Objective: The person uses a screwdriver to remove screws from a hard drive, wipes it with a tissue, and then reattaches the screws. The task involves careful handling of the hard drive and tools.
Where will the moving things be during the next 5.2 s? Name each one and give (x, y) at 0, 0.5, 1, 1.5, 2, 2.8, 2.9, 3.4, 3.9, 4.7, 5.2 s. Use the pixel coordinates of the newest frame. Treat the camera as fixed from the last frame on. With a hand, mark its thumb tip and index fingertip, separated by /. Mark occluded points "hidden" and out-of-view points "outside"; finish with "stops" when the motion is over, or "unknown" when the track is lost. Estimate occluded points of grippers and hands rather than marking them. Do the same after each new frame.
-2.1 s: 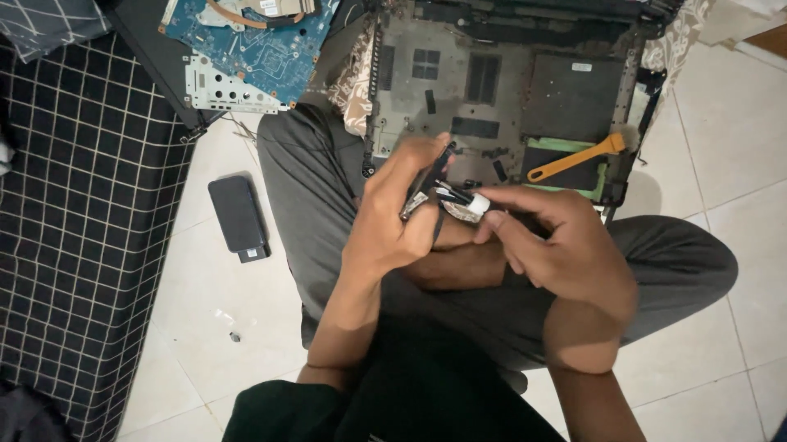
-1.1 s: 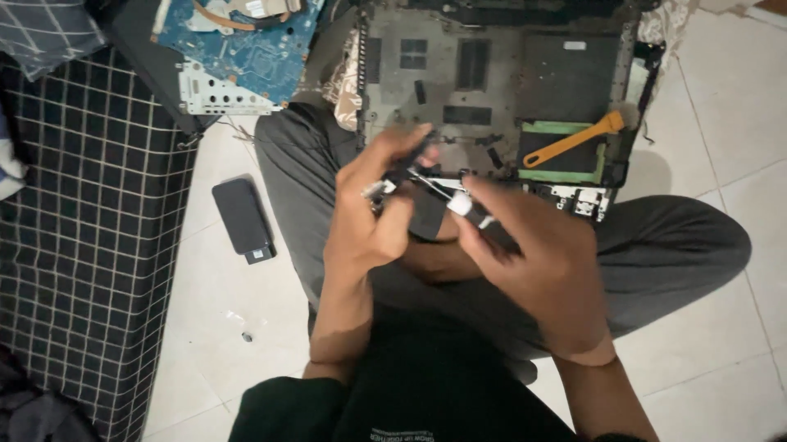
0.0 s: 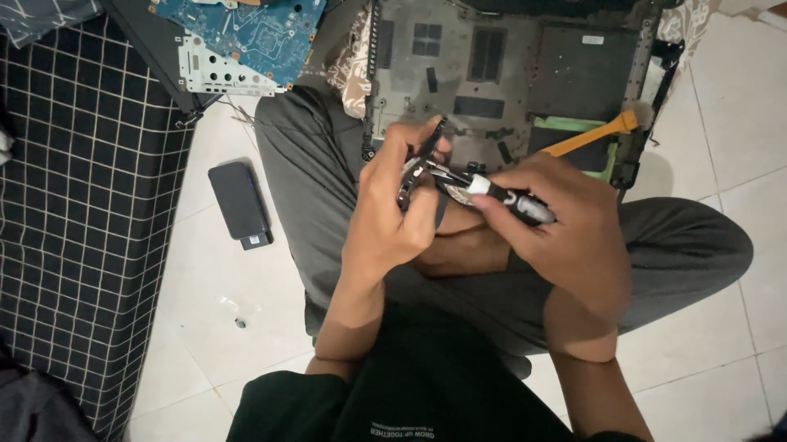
black and white screwdriver: (494, 193) (500, 200) (505, 205) (505, 205) (499, 205) (492, 199) (488, 197) (485, 197) (480, 196) (483, 197) (478, 192)
left hand: (423, 172)/(437, 152) (428, 173)/(454, 126) (440, 181)/(451, 128) (440, 180)/(452, 129) (434, 180)/(446, 127) (431, 171)/(440, 123) (429, 169)/(438, 121) (426, 169)/(435, 121) (419, 165)/(428, 118) stops
right hand: (474, 197)/(489, 185) (488, 202)/(498, 198) (498, 203)/(502, 202) (496, 203)/(506, 198) (481, 205)/(497, 197) (490, 195)/(486, 185) (476, 199)/(485, 182) (477, 193)/(493, 187) (474, 196)/(488, 189) (479, 196)/(485, 195) (476, 186)/(477, 193)

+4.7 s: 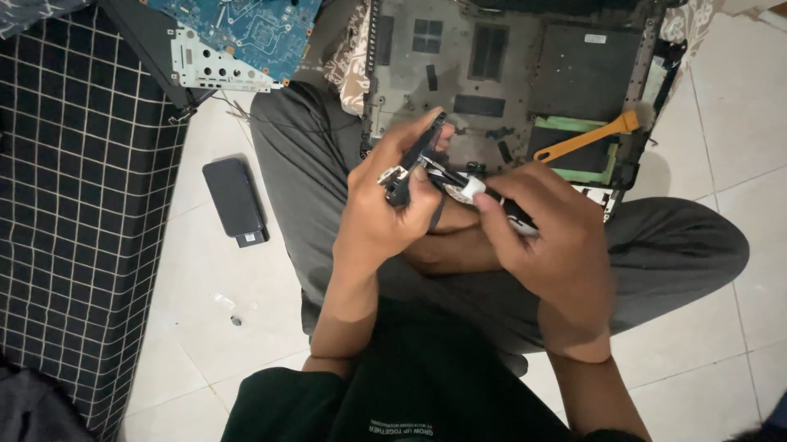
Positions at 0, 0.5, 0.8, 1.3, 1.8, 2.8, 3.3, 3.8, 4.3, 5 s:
black and white screwdriver: (484, 196) (479, 191) (481, 192) (482, 194) (482, 190) (483, 190) (479, 190) (482, 190) (481, 188) (455, 179)
left hand: (427, 166)/(436, 117) (423, 161)/(431, 115) (420, 162)/(428, 115) (426, 161)/(434, 115) (423, 155)/(431, 110) (426, 159)/(434, 116) (425, 158)/(431, 117) (429, 159)/(436, 116) (426, 158)/(432, 112) (411, 162)/(425, 111)
right hand: (480, 195)/(486, 194) (478, 185)/(478, 192) (458, 191)/(486, 181) (472, 192)/(485, 182) (465, 190)/(478, 177) (468, 194)/(478, 185) (473, 191)/(478, 185) (481, 187)/(482, 184) (489, 181)/(471, 158) (459, 195)/(415, 153)

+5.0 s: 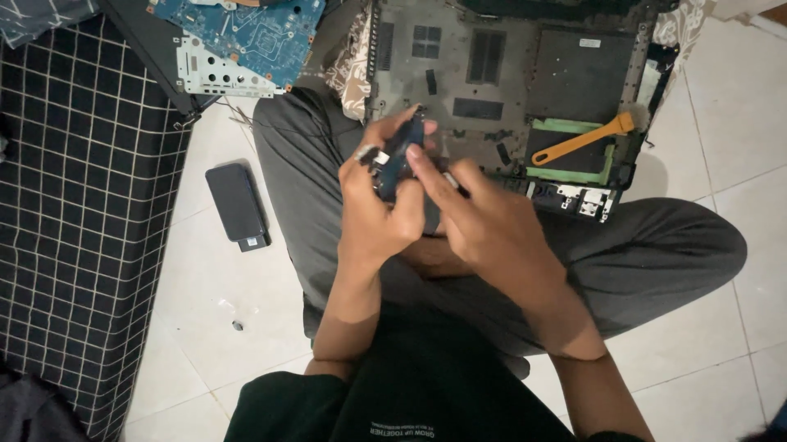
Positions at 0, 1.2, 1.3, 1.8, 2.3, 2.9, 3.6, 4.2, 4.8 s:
blue hard drive: (400, 155) (402, 172) (401, 174) (404, 178) (409, 177) (402, 181) (387, 169) (388, 167) (394, 165)
black and white screwdriver: (453, 182) (471, 199) (471, 201) (475, 205) (477, 211) (481, 212) (498, 195) (493, 194) (488, 185)
left hand: (409, 165)/(422, 115) (406, 195)/(431, 138) (405, 192)/(432, 141) (410, 200)/(431, 145) (413, 191)/(434, 136) (416, 194)/(443, 155) (435, 166)/(425, 138) (441, 162)/(426, 138) (442, 164)/(430, 141)
right hand: (456, 197)/(413, 157) (456, 207)/(428, 170) (454, 209)/(427, 173) (460, 212)/(432, 178) (460, 211)/(436, 180) (467, 217)/(447, 183) (490, 206)/(471, 169) (483, 202)/(462, 169) (448, 178)/(445, 157)

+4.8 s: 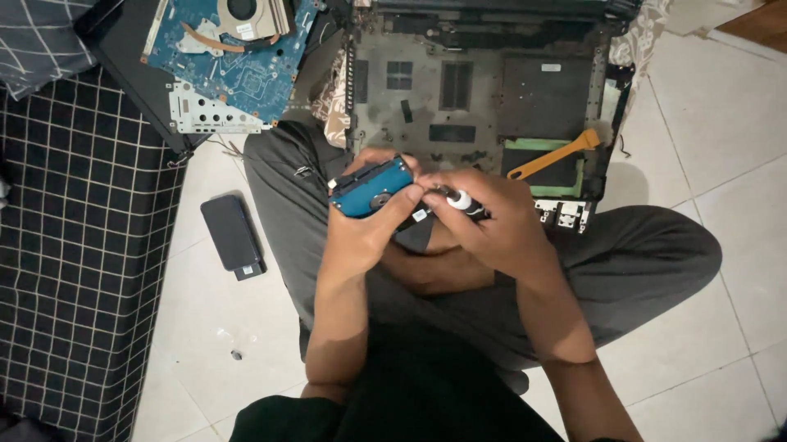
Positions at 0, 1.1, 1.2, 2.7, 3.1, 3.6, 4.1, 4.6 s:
blue hard drive: (375, 190) (398, 190) (397, 186) (435, 206) (412, 188) (369, 176) (352, 170) (371, 187)
black and white screwdriver: (465, 204) (567, 100) (562, 98) (540, 182) (514, 177) (445, 155) (455, 157) (455, 157)
white tissue: (617, 4) (617, 4) (617, 4) (617, 4) (617, 4) (617, 4) (617, 4) outside
left hand: (420, 186)/(408, 166) (409, 185)/(427, 163) (408, 181)/(419, 150) (423, 222)/(432, 161) (418, 206)/(410, 146) (366, 184)/(368, 141) (337, 186)/(357, 130) (354, 209)/(369, 136)
right hand: (427, 199)/(423, 180) (553, 106)/(553, 110) (552, 105)/(552, 109) (478, 183)/(480, 170) (514, 187)/(523, 148) (453, 167)/(445, 150) outside outside

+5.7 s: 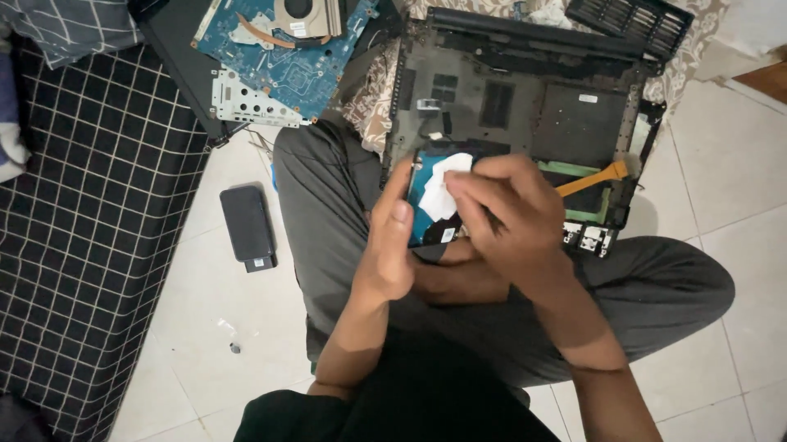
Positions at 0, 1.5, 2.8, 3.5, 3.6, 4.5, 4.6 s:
blue hard drive: (437, 199) (463, 202) (459, 209) (468, 206) (466, 207) (466, 212) (466, 216)
white tissue: (444, 187) (460, 218) (520, 211) (491, 209) (479, 208) (496, 208) (493, 210)
left hand: (404, 194)/(447, 151) (422, 216)/(467, 167) (438, 216)/(456, 163) (435, 216)/(437, 166) (441, 215)/(451, 164) (446, 211)/(467, 188) (453, 219)/(474, 200)
right hand: (457, 183)/(444, 179) (471, 206)/(466, 212) (540, 191)/(544, 195) (505, 195)/(506, 196) (496, 195)/(496, 198) (516, 187)/(513, 195) (513, 195)/(510, 201)

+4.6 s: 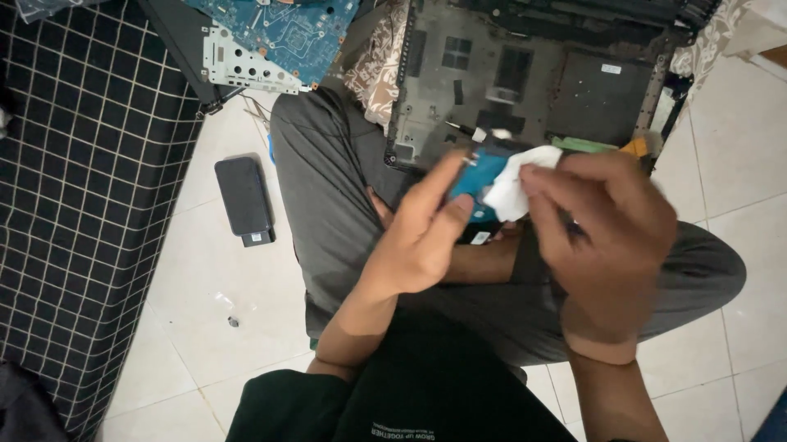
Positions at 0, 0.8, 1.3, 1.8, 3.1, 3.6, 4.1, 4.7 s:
blue hard drive: (480, 189) (462, 185) (463, 186) (470, 184) (443, 163) (382, 182) (369, 182) (427, 162)
black and white screwdriver: (482, 135) (482, 135) (482, 135) (482, 135) (482, 135) (482, 135) (482, 135) (582, 90)
white tissue: (519, 180) (550, 183) (545, 183) (541, 186) (600, 149) (634, 34) (718, 11) (718, 11)
left hand: (466, 192)/(489, 172) (428, 186)/(473, 139) (424, 186)/(476, 140) (431, 185)/(477, 135) (417, 167)/(441, 109) (393, 187)/(378, 143) (346, 177)/(387, 145) (431, 156)/(432, 101)
right hand: (533, 167)/(530, 173) (561, 169)/(569, 172) (560, 170)/(567, 172) (564, 172)/(560, 176) (602, 146)/(600, 154) (620, 39)/(616, 38) (550, 89)/(539, 82) (562, 129)/(573, 96)

